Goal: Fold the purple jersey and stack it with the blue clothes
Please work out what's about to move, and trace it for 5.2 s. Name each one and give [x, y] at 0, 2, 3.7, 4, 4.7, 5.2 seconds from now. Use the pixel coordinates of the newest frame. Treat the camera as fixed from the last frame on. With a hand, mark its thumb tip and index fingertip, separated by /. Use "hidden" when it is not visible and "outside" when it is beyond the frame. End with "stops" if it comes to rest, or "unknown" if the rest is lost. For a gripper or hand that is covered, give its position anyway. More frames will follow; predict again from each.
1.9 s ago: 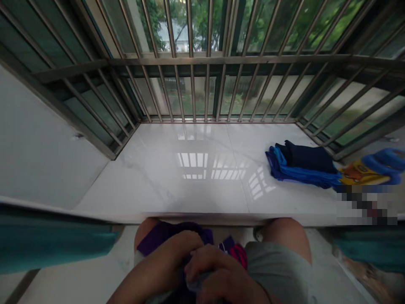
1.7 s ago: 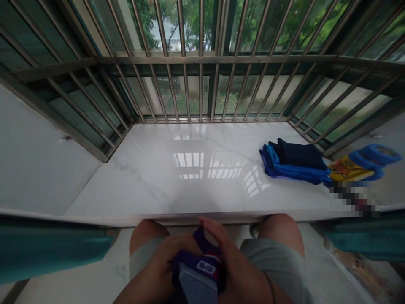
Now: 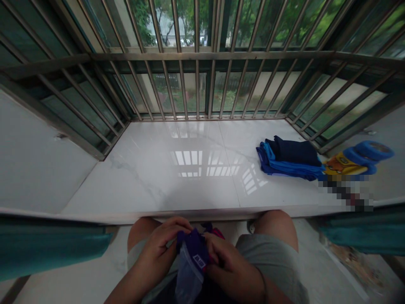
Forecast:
purple jersey: [195, 260] [199, 215] [198, 188] [199, 189] [204, 187] [199, 189]
right hand: [204, 266]/[214, 265] [280, 180]/[279, 186] [241, 180]/[236, 172] [245, 181]/[240, 177] [260, 172]/[258, 165] [229, 177]/[232, 166]

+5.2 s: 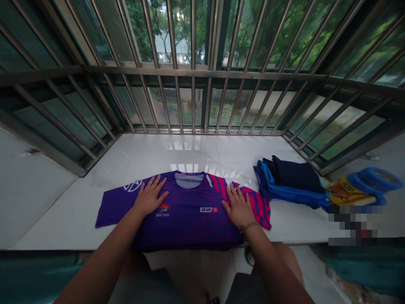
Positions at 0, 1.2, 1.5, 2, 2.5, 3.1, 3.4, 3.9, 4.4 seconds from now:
left hand: [166, 191]/[165, 179] [208, 174]/[210, 167] [206, 172]/[206, 172] [203, 174]/[208, 174] stops
right hand: [224, 200]/[227, 187] [233, 191]/[231, 185] [251, 195]/[252, 190] [247, 197]/[249, 197] [212, 234]/[209, 232] [236, 219]/[232, 217] [245, 214]/[242, 214] [240, 208]/[239, 210] [232, 215]/[230, 205]

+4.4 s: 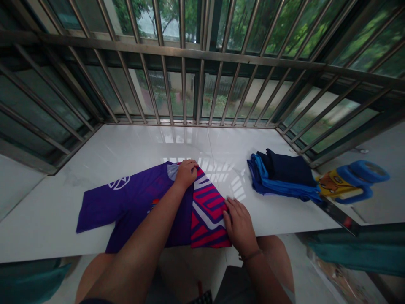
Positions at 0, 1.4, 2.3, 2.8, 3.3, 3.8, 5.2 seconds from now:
purple jersey: [180, 211] [174, 214] [176, 218] [180, 214] [171, 216] [170, 213] [173, 217]
right hand: [225, 212]/[223, 201] [228, 211]/[223, 201] [200, 222]/[196, 211] [139, 237]/[142, 231] [173, 171]/[167, 167] [165, 165]/[163, 163] [164, 166]/[166, 164]

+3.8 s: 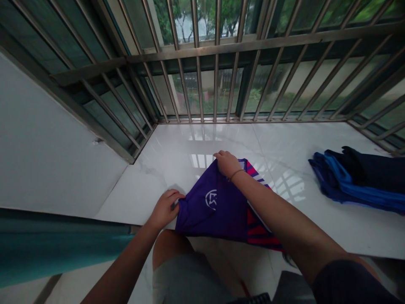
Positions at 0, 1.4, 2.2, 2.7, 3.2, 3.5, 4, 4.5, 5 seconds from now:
purple jersey: [227, 207] [229, 210] [232, 207] [231, 207] [230, 207] [227, 209] [228, 197] [230, 204] [229, 203]
left hand: [177, 203]/[185, 198] [182, 200]/[182, 202] [178, 197]/[178, 200] [182, 197]/[179, 199] [215, 159]/[211, 160] [215, 161]/[212, 160] [216, 130]/[213, 131] [212, 184]/[211, 186] [209, 159]/[210, 159]
right hand: [218, 161]/[214, 159] [214, 162]/[215, 160] [293, 198]/[291, 200] [315, 236]/[311, 230] [254, 162]/[253, 165] [243, 162]/[247, 163] [246, 130]/[247, 131] [255, 186]/[254, 187] [258, 162]/[261, 160]

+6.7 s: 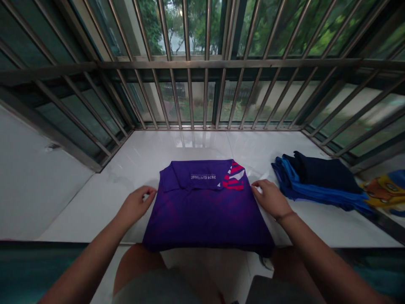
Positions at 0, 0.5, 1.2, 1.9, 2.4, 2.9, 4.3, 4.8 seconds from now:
purple jersey: [205, 207] [205, 208] [206, 216] [205, 217] [204, 216] [204, 216] [209, 215] [208, 230]
left hand: [156, 192]/[156, 193] [179, 163]/[176, 163] [162, 229]/[165, 229] [149, 205]/[147, 205] [160, 195]/[156, 202] unknown
right hand: [252, 186]/[251, 187] [229, 160]/[230, 161] [253, 229]/[246, 226] [254, 230]/[251, 228] [255, 204]/[259, 204] [256, 203]/[258, 207] [266, 248]/[269, 258] [269, 265]/[265, 265]

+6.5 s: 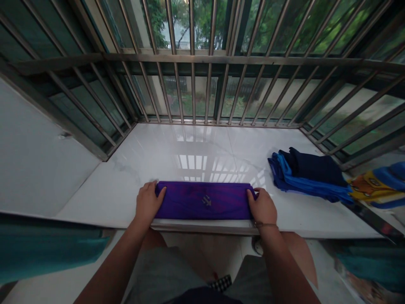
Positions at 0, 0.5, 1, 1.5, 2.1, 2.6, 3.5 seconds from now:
purple jersey: [204, 201] [204, 200] [216, 199] [199, 197] [200, 198] [199, 199] [192, 199]
left hand: [163, 186]/[158, 183] [160, 182]/[157, 184] [168, 187]/[166, 189] [173, 193]/[173, 194] [173, 190]/[171, 196] [170, 192]/[169, 195] [173, 192]/[168, 196]
right hand: [249, 190]/[254, 191] [249, 191]/[257, 194] [259, 192]/[264, 198] [208, 181]/[209, 177] [170, 211]/[172, 210] [172, 201]/[174, 201] [202, 195]/[209, 191]

